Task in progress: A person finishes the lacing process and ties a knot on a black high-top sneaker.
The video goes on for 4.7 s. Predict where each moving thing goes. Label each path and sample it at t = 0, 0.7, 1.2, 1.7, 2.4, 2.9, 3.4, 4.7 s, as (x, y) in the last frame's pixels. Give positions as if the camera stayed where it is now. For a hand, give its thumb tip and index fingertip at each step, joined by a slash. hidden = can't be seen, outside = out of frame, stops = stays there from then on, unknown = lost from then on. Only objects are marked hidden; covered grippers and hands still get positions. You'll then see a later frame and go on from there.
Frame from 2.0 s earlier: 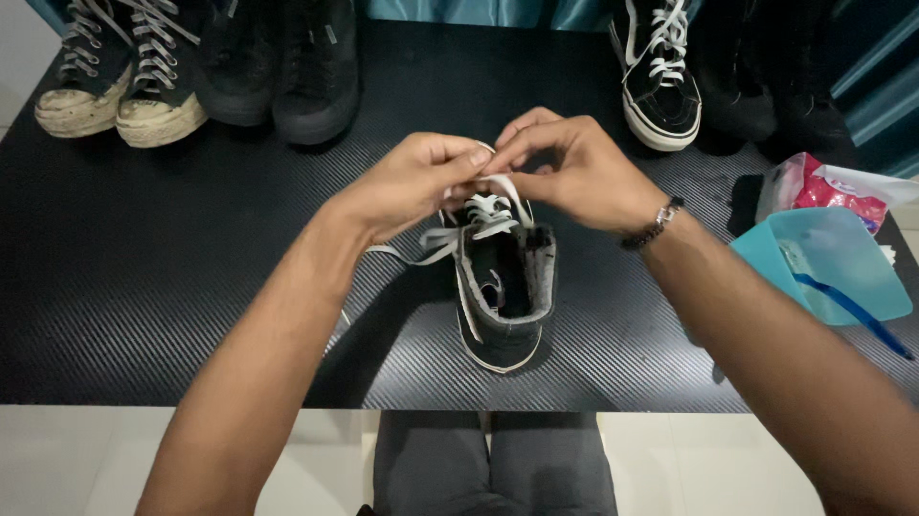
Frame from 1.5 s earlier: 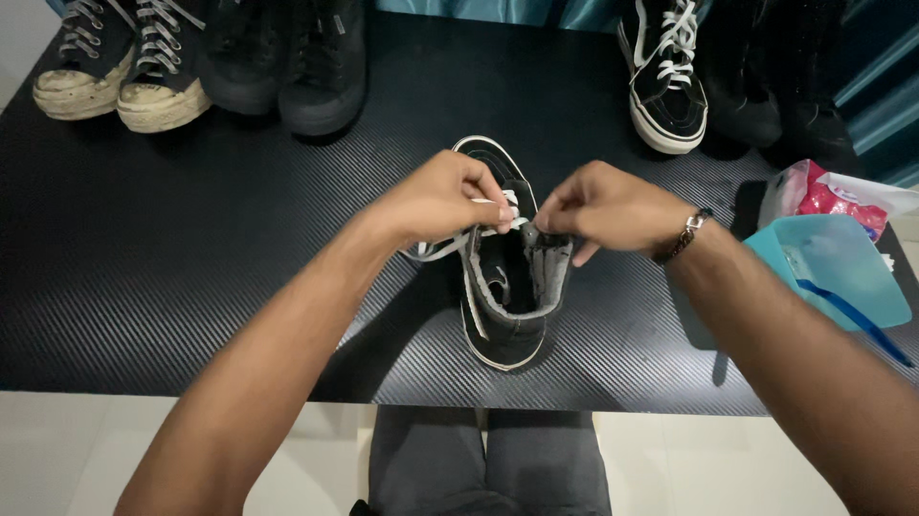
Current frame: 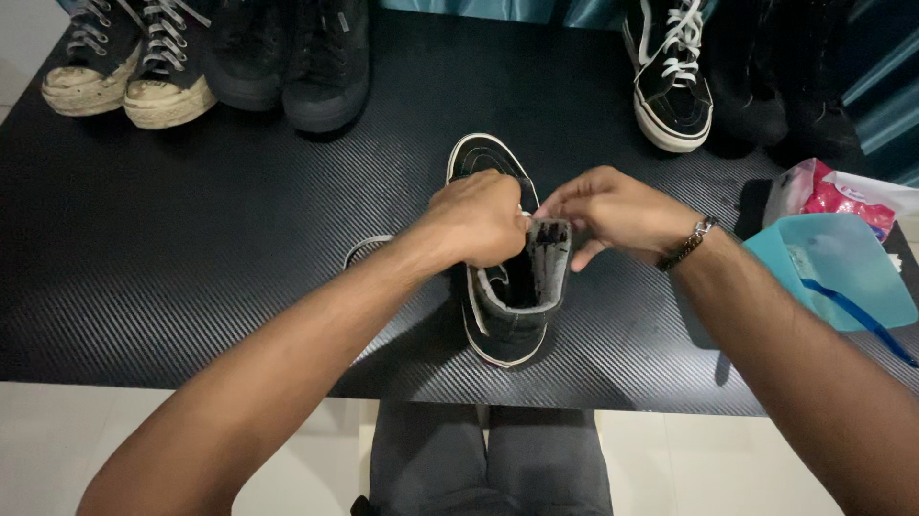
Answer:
white shoelace: (523, 215) (531, 222) (527, 226) (537, 228) (533, 225) (511, 208) (524, 215) hidden
left hand: (523, 226)/(501, 228) (522, 221)/(513, 237) (536, 223)/(531, 238) (531, 228)/(521, 241) (526, 226)/(520, 239) (519, 226)/(494, 207) (493, 239)/(493, 190) (516, 245)/(504, 220)
right hand: (551, 220)/(529, 232) (614, 242)/(613, 258) (562, 243)/(537, 237) (633, 256)/(629, 266) (605, 252)/(611, 272) (555, 215)/(549, 208) (537, 240)/(537, 199) (537, 253)/(533, 227)

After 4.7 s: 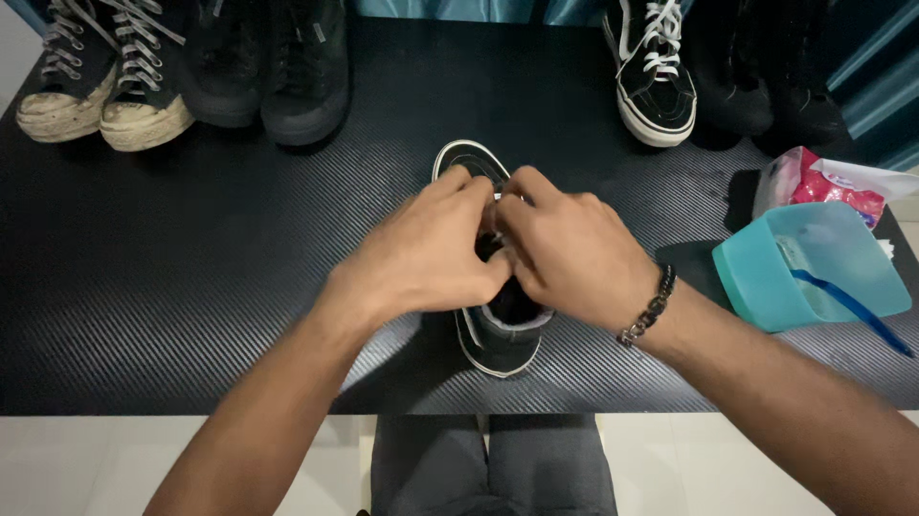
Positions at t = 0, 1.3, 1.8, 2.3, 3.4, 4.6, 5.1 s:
black high-top sneaker: (495, 264) (500, 240) (493, 257) (496, 269) (500, 261) stops
left hand: (496, 255)/(484, 230) (469, 260)/(485, 225) (467, 258)/(468, 219) (464, 251)/(471, 214) (479, 210)/(464, 243) (476, 154)/(473, 116) (491, 204)/(516, 205)
right hand: (520, 261)/(515, 235) (534, 254)/(530, 239) (525, 269)/(531, 237) (539, 253)/(531, 214) (578, 208)/(590, 246) (494, 191)/(483, 178) (514, 198)/(510, 199)

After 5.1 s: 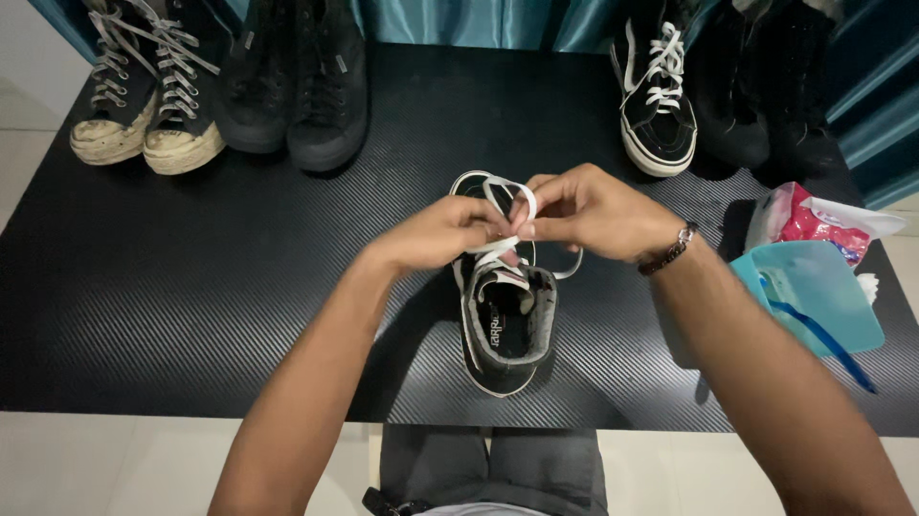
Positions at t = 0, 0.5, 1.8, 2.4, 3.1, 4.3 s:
white shoelace: (503, 232) (499, 240) (502, 256) stops
left hand: (497, 236)/(519, 236) (504, 229)/(519, 216) (476, 270)/(484, 265) (472, 274)/(480, 258) (478, 258)/(480, 276) (490, 240)/(497, 252)
right hand: (516, 234)/(513, 234) (511, 233)/(510, 233) (537, 263)/(533, 265) (534, 255)/(528, 266) (542, 262)/(542, 275) (533, 232)/(527, 249)

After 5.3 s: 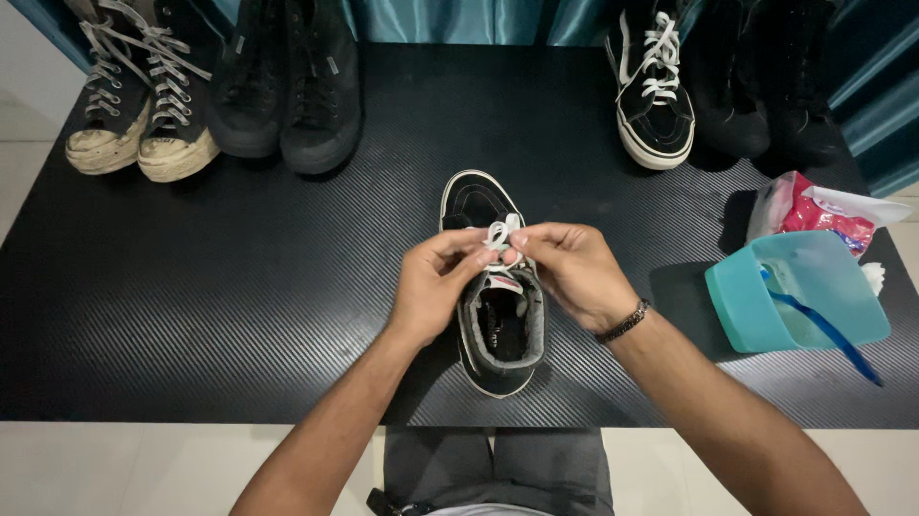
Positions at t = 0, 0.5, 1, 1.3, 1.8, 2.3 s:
right hand: (504, 236)/(497, 232) (491, 234)/(490, 237) (493, 234)/(486, 247) (492, 234)/(481, 247) (497, 263)/(498, 255) (503, 254)/(503, 251)

